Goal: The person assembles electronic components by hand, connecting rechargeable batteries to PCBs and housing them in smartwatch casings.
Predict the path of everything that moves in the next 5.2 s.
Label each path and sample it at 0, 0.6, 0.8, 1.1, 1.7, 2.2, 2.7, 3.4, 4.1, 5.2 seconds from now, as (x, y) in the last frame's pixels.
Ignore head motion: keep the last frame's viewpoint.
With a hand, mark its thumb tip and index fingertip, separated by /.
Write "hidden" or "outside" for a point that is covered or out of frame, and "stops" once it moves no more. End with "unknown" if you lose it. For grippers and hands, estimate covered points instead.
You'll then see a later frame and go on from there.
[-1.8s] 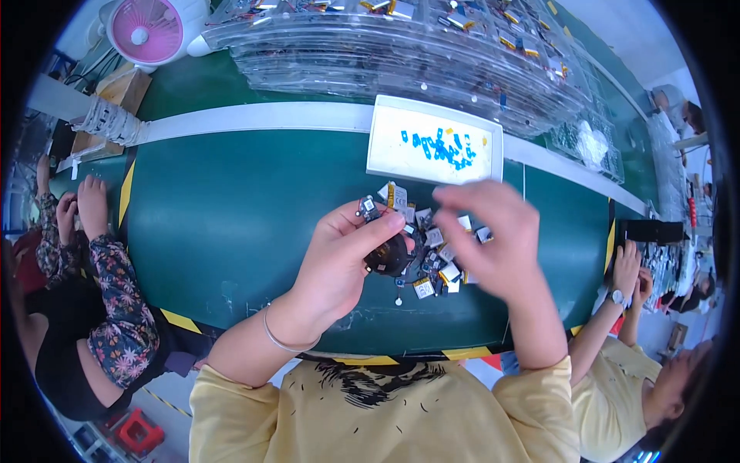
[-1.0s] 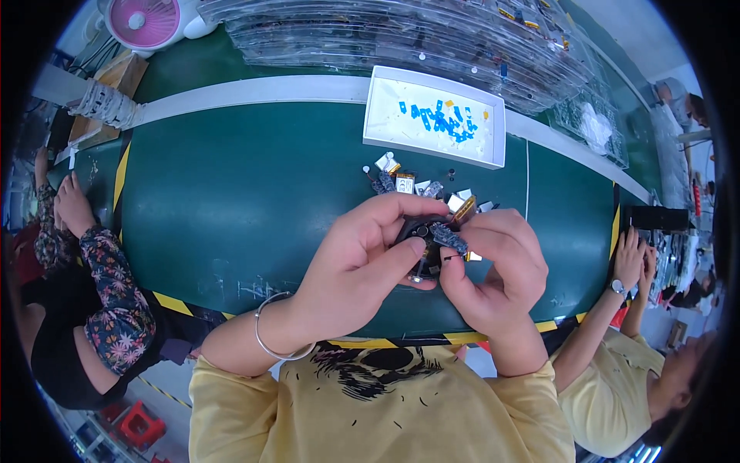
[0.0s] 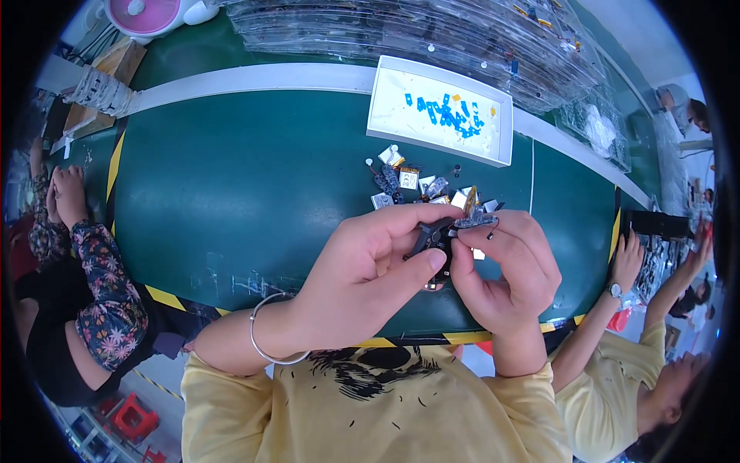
black smartwatch casing with circuit board and battery: (436, 249) (434, 250) (430, 250) (423, 251) (412, 230) (404, 241) (402, 268) (552, 236) hidden hidden
left hand: (433, 260)/(455, 210) (432, 273)/(452, 212) (430, 273)/(449, 213) (420, 250)/(440, 200) (412, 211)/(429, 202) (396, 224)/(402, 203) (403, 228)/(414, 219) (409, 212)/(416, 191) (381, 177)/(365, 154) (357, 205)/(358, 191)
right hand: (460, 239)/(470, 235) (452, 240)/(464, 234) (454, 242)/(460, 236) (450, 245)/(455, 240) (458, 251)/(454, 242) (409, 244)/(425, 231) (414, 277)/(422, 270) (573, 253)/(577, 248) (443, 229)/(449, 204) (399, 236)/(402, 222)

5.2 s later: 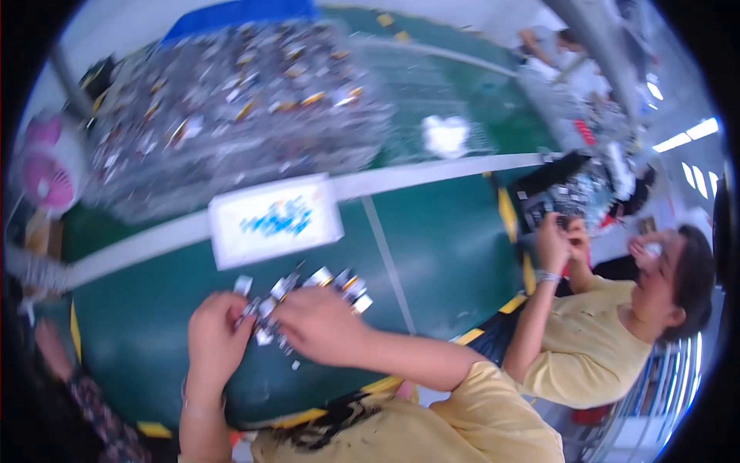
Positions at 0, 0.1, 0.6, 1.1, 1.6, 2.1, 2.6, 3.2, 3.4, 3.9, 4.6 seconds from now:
small circuit board with wired silver battery: (254, 308) (257, 294) (263, 304) (298, 341) (302, 354) (299, 346) (298, 346) (295, 339) (297, 336) (271, 323) (226, 301)
left hand: (249, 315)/(243, 306) (253, 306)/(247, 300) (259, 304)/(264, 307) (297, 343)/(292, 337) (309, 369)/(309, 363) (307, 359)/(308, 358) (303, 354)/(307, 352) (301, 350)/(304, 348) (301, 348)/(305, 345) (268, 330)/(272, 306) (217, 285)/(208, 269)
right hand: (289, 327)/(285, 316) (296, 321)/(292, 312) (301, 302)/(296, 277) (313, 332)/(308, 330) (315, 353)/(311, 345) (307, 345)/(307, 331) (306, 351)/(305, 333) (310, 332)/(308, 326) (308, 331)/(313, 329) (350, 217)/(340, 204) (298, 316)/(289, 304)

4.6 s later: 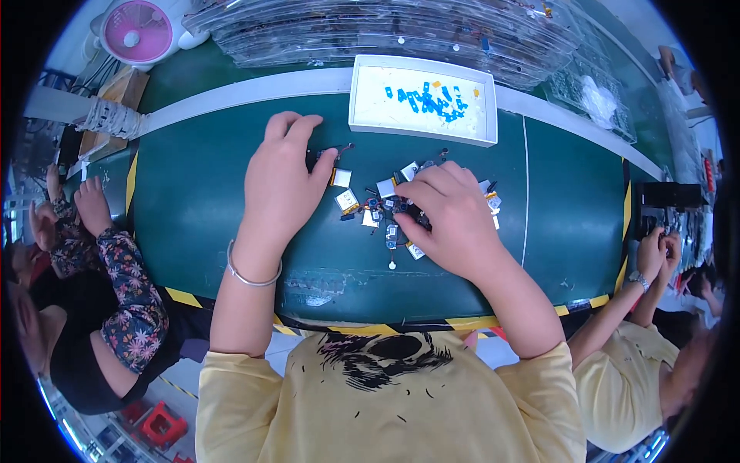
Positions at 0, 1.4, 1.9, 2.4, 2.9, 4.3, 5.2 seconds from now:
small circuit board with wired silver battery: (400, 206) (394, 208) (386, 208) (385, 215) (402, 213) (373, 156) (367, 157)
left hand: (327, 151)/(322, 131) (393, 195)/(391, 204) (387, 202)/(387, 205) (384, 203)/(383, 209) (401, 209)/(411, 209) (366, 178)/(376, 154) (416, 237)/(426, 230)
right hand: (411, 214)/(409, 197) (400, 195)/(407, 188) (395, 198)/(397, 195) (411, 219)/(420, 215) (500, 116)/(497, 103) (496, 180)/(496, 175) (431, 220)/(423, 203)

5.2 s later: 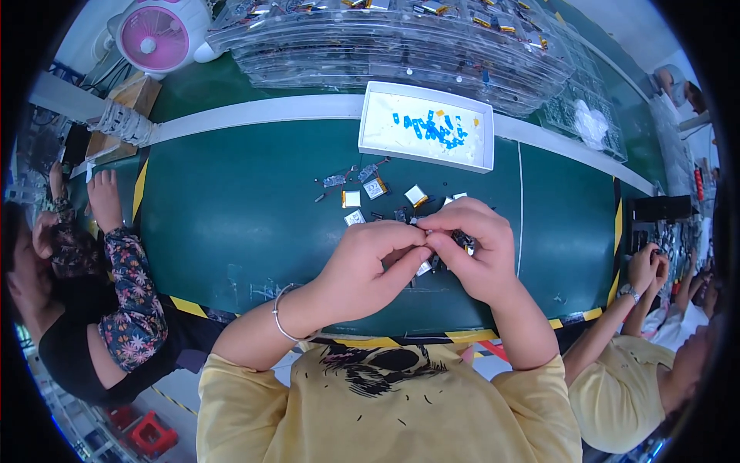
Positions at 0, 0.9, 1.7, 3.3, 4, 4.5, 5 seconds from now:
small circuit board with wired silver battery: (422, 240) (400, 223) (321, 159) stops
small circuit board with wired silver battery: hidden hidden (415, 224) (431, 235) (422, 233) (308, 199) (311, 207)
left hand: (417, 256)/(427, 249) (392, 228)/(408, 219) (311, 149)/(313, 131) (416, 243)/(422, 236) (415, 241)/(427, 228) (291, 194)/(291, 187) (352, 202)/(349, 197)
right hand: (432, 240)/(425, 225) (497, 146)/(492, 135) (426, 230)/(420, 221) (444, 218)/(441, 207) (474, 177)/(476, 171) (415, 232)/(412, 211) (392, 238)/(397, 223)

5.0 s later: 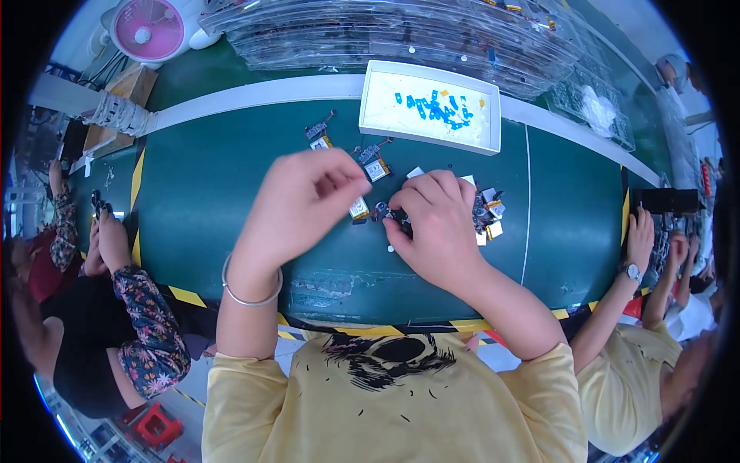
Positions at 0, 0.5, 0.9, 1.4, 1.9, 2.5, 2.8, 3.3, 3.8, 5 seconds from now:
small circuit board with wired silver battery: (397, 216) (427, 204) (426, 214) (423, 215) (423, 211) (421, 224) (428, 226) (422, 233) (372, 216) hidden
left hand: (351, 184)/(349, 179) (416, 219)/(419, 194) (412, 223)/(426, 197) (398, 214)/(413, 190) (400, 215)/(423, 198) (419, 233)/(427, 232) (422, 234)/(426, 235) (416, 235)/(422, 233) (377, 223)/(378, 207) (428, 221)/(446, 219)
right hand: (394, 222)/(400, 206) (428, 223)/(434, 217) (454, 213)/(444, 185) (461, 222)/(446, 219) (432, 217)/(430, 198) (425, 223)/(427, 204) (439, 212)/(440, 195) (450, 204)/(452, 201) (449, 217)/(435, 203) (459, 229)/(450, 217)

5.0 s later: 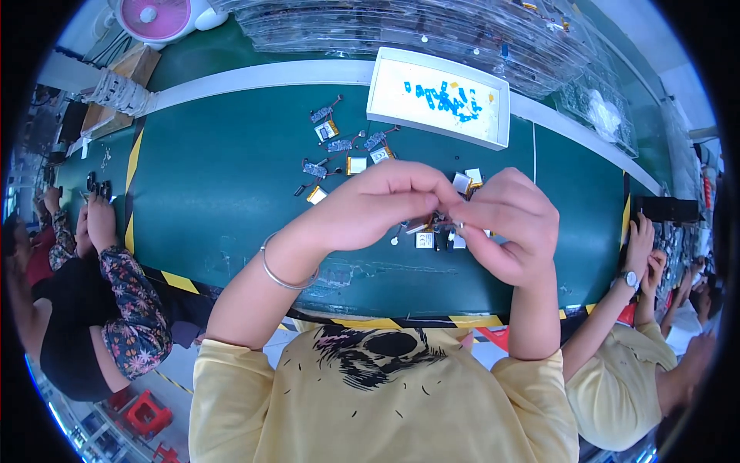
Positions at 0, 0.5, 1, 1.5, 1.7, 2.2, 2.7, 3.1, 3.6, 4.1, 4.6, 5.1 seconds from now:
small circuit board with wired silver battery: (434, 221) (424, 211) (413, 222) (410, 224) (423, 195) (425, 172) (438, 182) stops
small circuit board with wired silver battery: (419, 236) (419, 236) (419, 236) (419, 236) (419, 236) (419, 236) (407, 226) (448, 202) (500, 171) (484, 170) stops
left hand: (435, 210)/(453, 210) (426, 216)/(438, 204) (426, 220)/(436, 210) (428, 213)/(438, 204) (418, 196)/(429, 183) (410, 170)/(413, 157) (408, 176)/(410, 164) (409, 183)/(414, 174) (419, 190)/(418, 181) (426, 189)/(439, 168) (427, 187)/(441, 168) (426, 180)/(451, 162)
right hand: (466, 221)/(458, 207) (460, 209)/(452, 192) (448, 207)/(449, 191) (461, 192)/(469, 190) (512, 127)/(507, 114) (439, 223)/(441, 215) (413, 236)/(426, 222) (417, 228)/(428, 218) (506, 164)/(506, 163) (483, 165)/(484, 162) (479, 161)/(480, 158) (477, 161)/(479, 158)

